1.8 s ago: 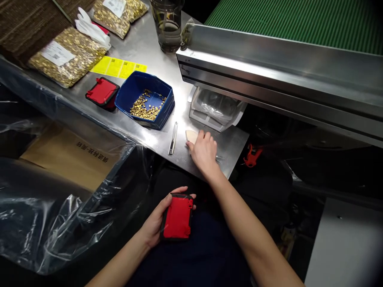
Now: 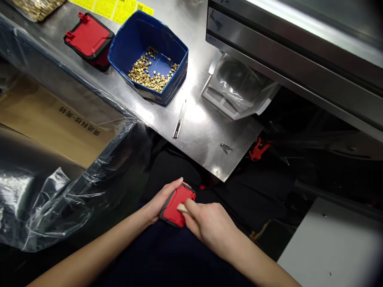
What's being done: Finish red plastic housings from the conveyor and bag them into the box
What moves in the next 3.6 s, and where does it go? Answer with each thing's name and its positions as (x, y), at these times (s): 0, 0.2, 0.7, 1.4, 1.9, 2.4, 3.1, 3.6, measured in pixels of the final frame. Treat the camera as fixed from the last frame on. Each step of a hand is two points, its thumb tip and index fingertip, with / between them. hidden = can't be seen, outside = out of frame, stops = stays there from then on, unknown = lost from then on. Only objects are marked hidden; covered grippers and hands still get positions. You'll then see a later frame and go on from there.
red and black plastic housing: (177, 206) (176, 206) (175, 205) (173, 202) (166, 194) (182, 200) (187, 206) (175, 201)
beige half-round sponge: (183, 208) (185, 210) (182, 208) (198, 173) (203, 143) stops
orange air blow gun: (259, 150) (259, 150) (259, 150) (259, 150) (260, 149) (248, 192) (229, 205) (228, 202)
left hand: (183, 178)/(190, 190) (180, 177)/(189, 190) (179, 175)/(189, 189) (175, 173)/(185, 184) (166, 173)/(177, 172) (183, 188)/(180, 172) (189, 220)/(193, 180) (172, 195)/(183, 171)
right hand: (188, 212)/(191, 217) (186, 212)/(189, 217) (184, 208)/(190, 212) (194, 169)/(197, 172) (270, 152)/(260, 142) (260, 194)/(250, 185) (241, 213)/(244, 211) (243, 208)/(243, 205)

